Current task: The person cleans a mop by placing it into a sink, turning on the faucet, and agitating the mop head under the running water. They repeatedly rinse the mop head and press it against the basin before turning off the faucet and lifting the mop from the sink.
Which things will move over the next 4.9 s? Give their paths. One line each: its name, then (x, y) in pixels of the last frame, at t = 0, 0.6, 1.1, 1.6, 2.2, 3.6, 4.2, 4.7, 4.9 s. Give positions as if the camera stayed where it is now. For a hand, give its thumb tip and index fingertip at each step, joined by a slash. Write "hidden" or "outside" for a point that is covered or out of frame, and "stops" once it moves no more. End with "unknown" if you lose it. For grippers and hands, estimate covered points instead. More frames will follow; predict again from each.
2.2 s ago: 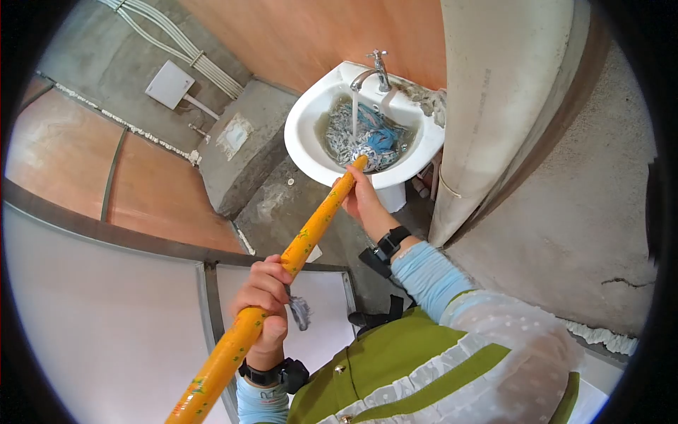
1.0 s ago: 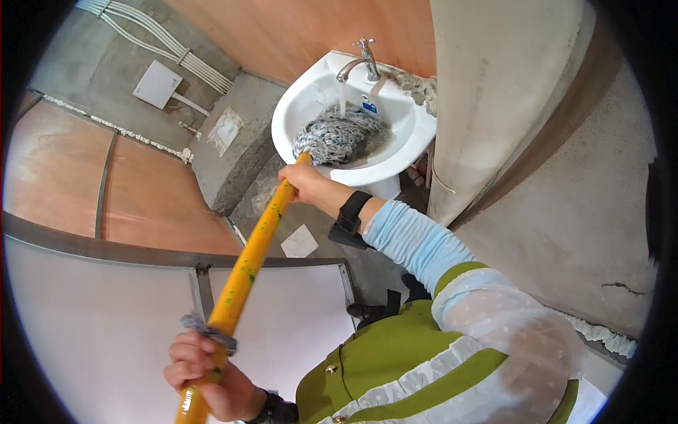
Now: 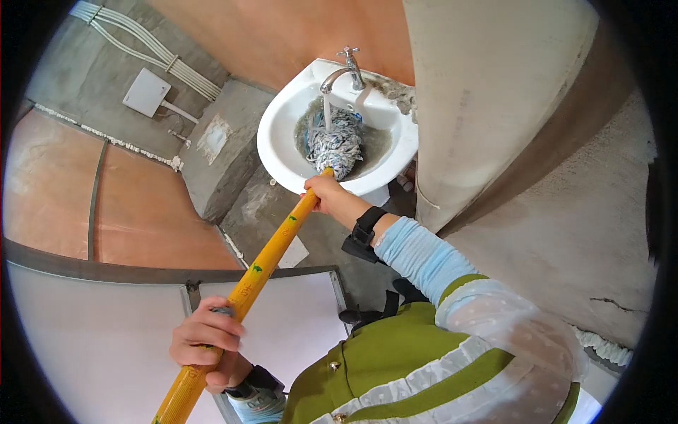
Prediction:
mop with yellow handle: (282, 240) (261, 244) (264, 249) (282, 249) (248, 251) (246, 240) (246, 228) (274, 235) (251, 229)
left hand: (225, 384)/(217, 354) (143, 379)/(163, 377) (178, 402)/(196, 393) (200, 400)/(195, 380) (177, 401)/(174, 380) (143, 364)/(158, 362) (144, 384)/(161, 385) (185, 397)/(185, 371) (157, 411)/(168, 392)
right hand: (304, 185)/(307, 184) (293, 181)/(291, 185) (291, 183)/(297, 187) (307, 180)/(309, 181) (279, 184)/(278, 185) (282, 168)/(285, 170) (278, 158)/(283, 160) (325, 168)/(323, 172) (285, 154)/(289, 157)

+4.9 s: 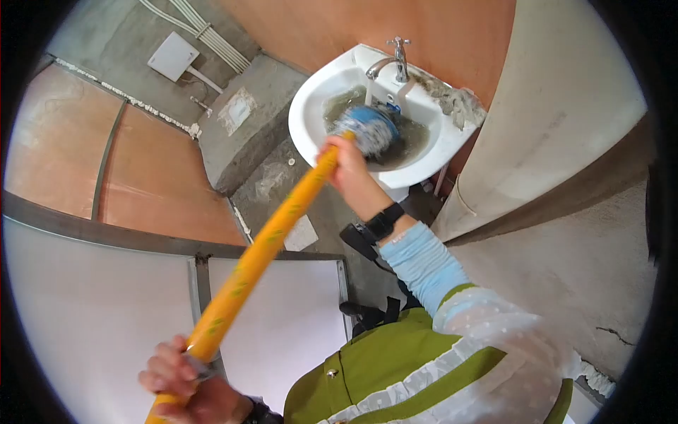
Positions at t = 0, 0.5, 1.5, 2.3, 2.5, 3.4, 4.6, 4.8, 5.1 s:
mop with yellow handle: (291, 208) (298, 228) (293, 220) (268, 222) (252, 239) (253, 250) (299, 213) (303, 215) (289, 238)
left hand: (164, 415)/(176, 391) outside/(193, 423) outside/(164, 399) (127, 408)/(134, 395) (109, 399)/(120, 393) outside/(118, 404) (169, 371)/(179, 354) (210, 347)/(211, 322) (183, 392)/(190, 377)
right hand: (326, 133)/(329, 137) (326, 156)/(329, 160) (334, 148)/(336, 154) (309, 151)/(309, 154) (283, 175)/(286, 176) (296, 178)/(300, 181) (348, 146)/(348, 150) (349, 144)/(349, 149) (338, 155)/(341, 159)

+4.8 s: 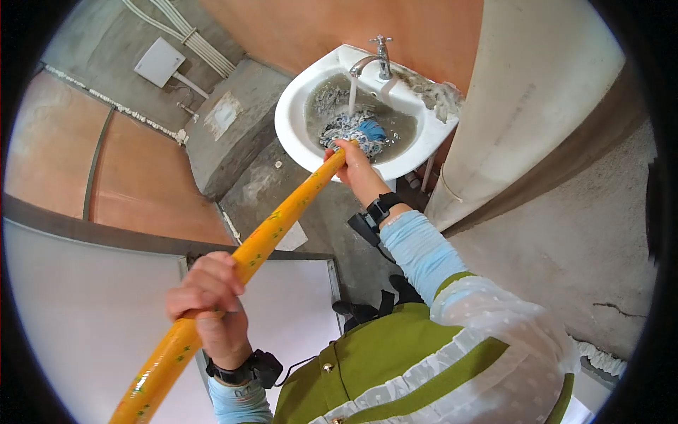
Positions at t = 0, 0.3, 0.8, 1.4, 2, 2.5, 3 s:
mop with yellow handle: (292, 205) (280, 226) (258, 231) (266, 243) (264, 248) (198, 187) (156, 180)
left hand: (204, 327)/(205, 305) (177, 380)/(184, 365) outside/(132, 414) outside outside outside outside
right hand: (335, 139)/(335, 145) (325, 149)/(328, 154) (307, 152)/(317, 159) (364, 51)/(373, 39) (316, 204)/(322, 212) (231, 94)/(230, 98) (169, 92)/(174, 93)

